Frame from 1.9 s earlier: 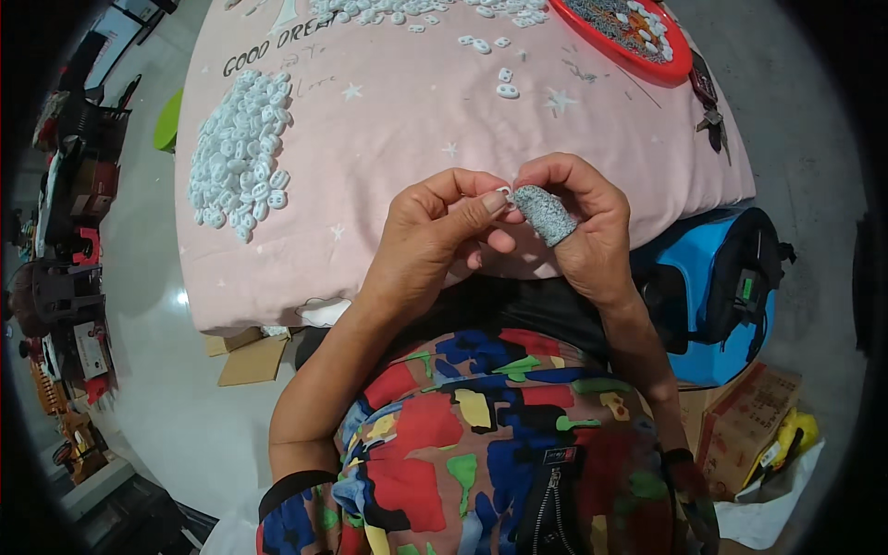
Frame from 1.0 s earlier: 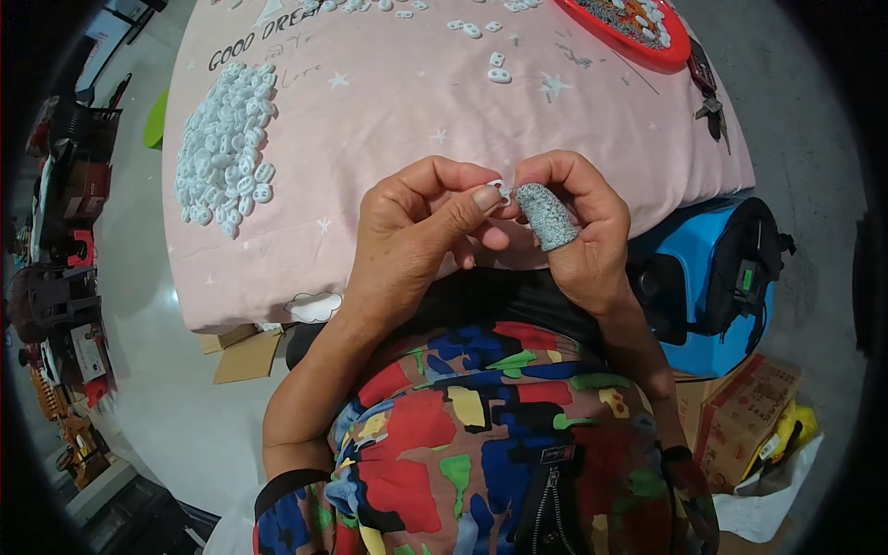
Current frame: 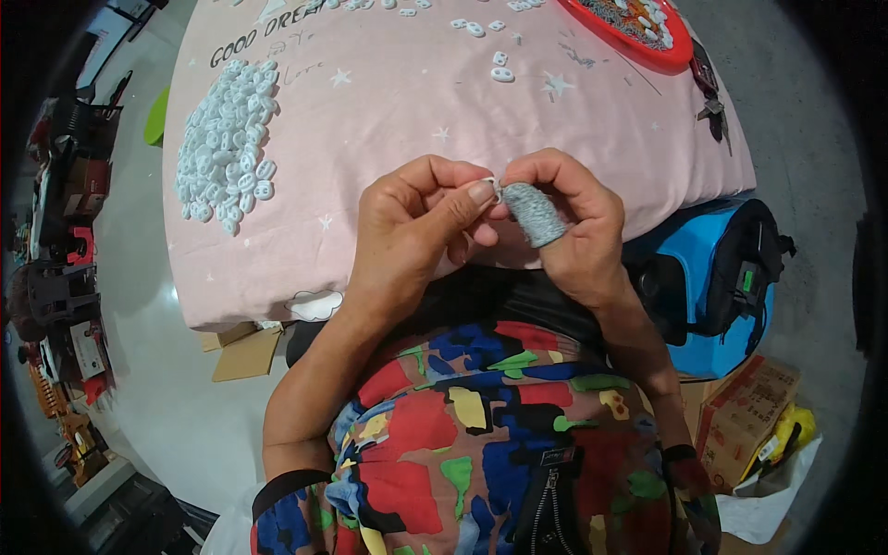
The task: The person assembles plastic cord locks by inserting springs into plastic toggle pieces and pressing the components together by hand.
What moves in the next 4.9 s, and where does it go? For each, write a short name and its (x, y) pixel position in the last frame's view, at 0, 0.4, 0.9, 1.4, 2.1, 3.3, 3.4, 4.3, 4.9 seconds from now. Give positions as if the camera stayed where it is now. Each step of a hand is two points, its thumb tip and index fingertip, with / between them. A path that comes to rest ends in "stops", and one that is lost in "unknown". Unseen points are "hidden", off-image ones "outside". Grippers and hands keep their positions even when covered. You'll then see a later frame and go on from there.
white plastic cord lock plunger: (494, 189) (496, 190) (495, 192) (478, 177) (476, 178) (469, 170) (463, 166) (456, 161) (462, 168)
white oval two-hole cord lock housing: (502, 75) (502, 75) (502, 75) (502, 75) (502, 75) (502, 75) (502, 75) (512, 113) (480, 175)
left hand: (482, 187)/(487, 182) (485, 185)/(490, 184) (485, 186)/(490, 185) (467, 169)/(475, 168) (470, 173)/(475, 172) (467, 170)/(471, 173) (460, 171)/(466, 170) (452, 160)/(463, 160) (458, 168)/(466, 169)
right hand: (520, 204)/(506, 182) (525, 201)/(516, 181) (519, 202)/(521, 186) (503, 187)/(501, 171) (502, 186)/(499, 172) (526, 149)/(512, 133) (543, 107)/(529, 83) (537, 125)/(523, 104) (501, 196)/(489, 166)

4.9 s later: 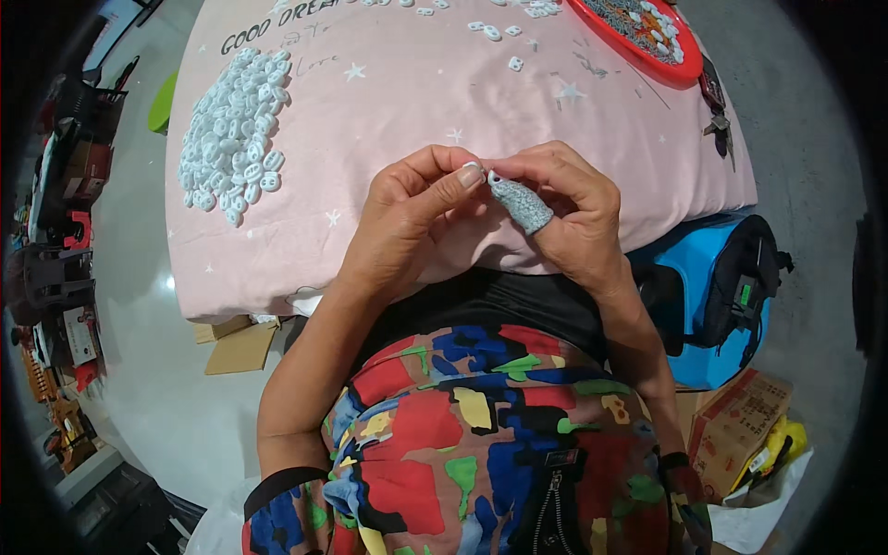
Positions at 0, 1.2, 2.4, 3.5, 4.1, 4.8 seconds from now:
white oval two-hole cord lock housing: (494, 178) (511, 165) (506, 183) (499, 180) (496, 167) (499, 170)
left hand: (473, 170)/(480, 171) (476, 170)/(482, 168) (481, 188)/(480, 180) (477, 181)/(484, 174) (473, 169)/(480, 165) (472, 167)/(482, 170)
right hand: (511, 200)/(502, 169) (517, 183)/(515, 150) (518, 194)/(508, 167) (525, 191)/(507, 164) (517, 189)/(497, 150) (502, 207)/(501, 150)

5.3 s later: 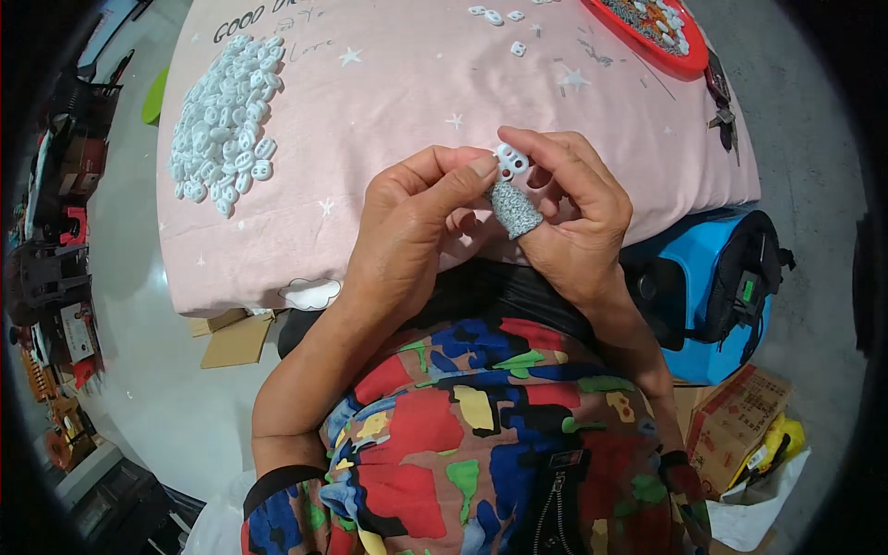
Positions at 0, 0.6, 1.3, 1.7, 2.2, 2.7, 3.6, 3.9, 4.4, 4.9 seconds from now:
white plastic cord lock plunger: (504, 169) (496, 175) (507, 181) (508, 179) (506, 180) (507, 183) (505, 195) (507, 193) (510, 190) (514, 186)
white oval two-hole cord lock housing: (516, 161) (511, 173) (518, 181) (520, 177) (516, 182) (514, 189) (513, 201) (516, 204) (522, 214) (517, 203)
left hand: (484, 160)/(496, 166) (490, 160)/(493, 175) (492, 167)/(501, 187) (500, 174)/(503, 189) (496, 172)/(496, 189) (498, 174)/(495, 199) (497, 180)/(498, 207) (505, 186)/(505, 213) (513, 196)/(516, 220) (504, 183)/(505, 207)
right hand: (498, 192)/(506, 131) (498, 196)/(496, 135) (516, 198)/(502, 146) (514, 200)/(507, 134) (506, 211)/(514, 154) (517, 205)/(525, 174) (518, 211)/(540, 191) (525, 214)/(544, 194) (541, 214)/(553, 202) (539, 213)/(539, 180)

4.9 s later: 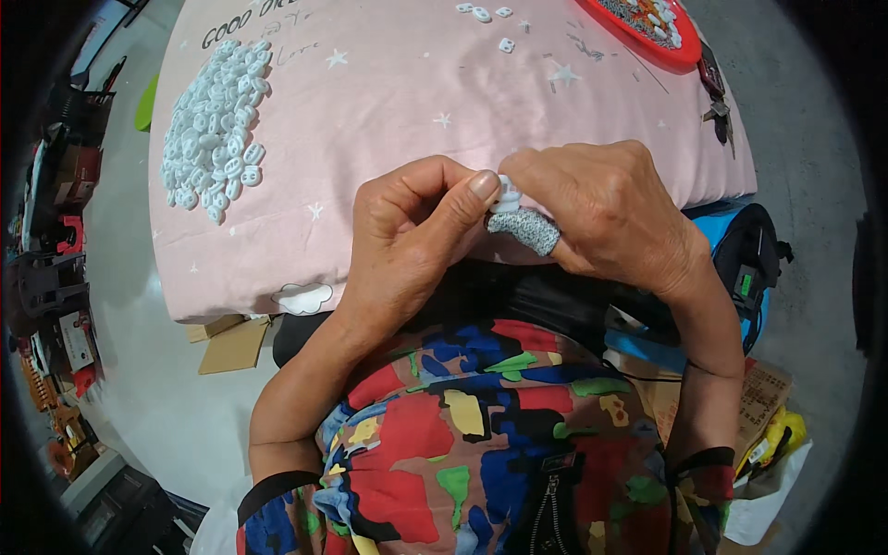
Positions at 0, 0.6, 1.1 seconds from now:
right hand: (530, 212)/(529, 179) (540, 210)/(529, 183) (543, 212)/(544, 192)

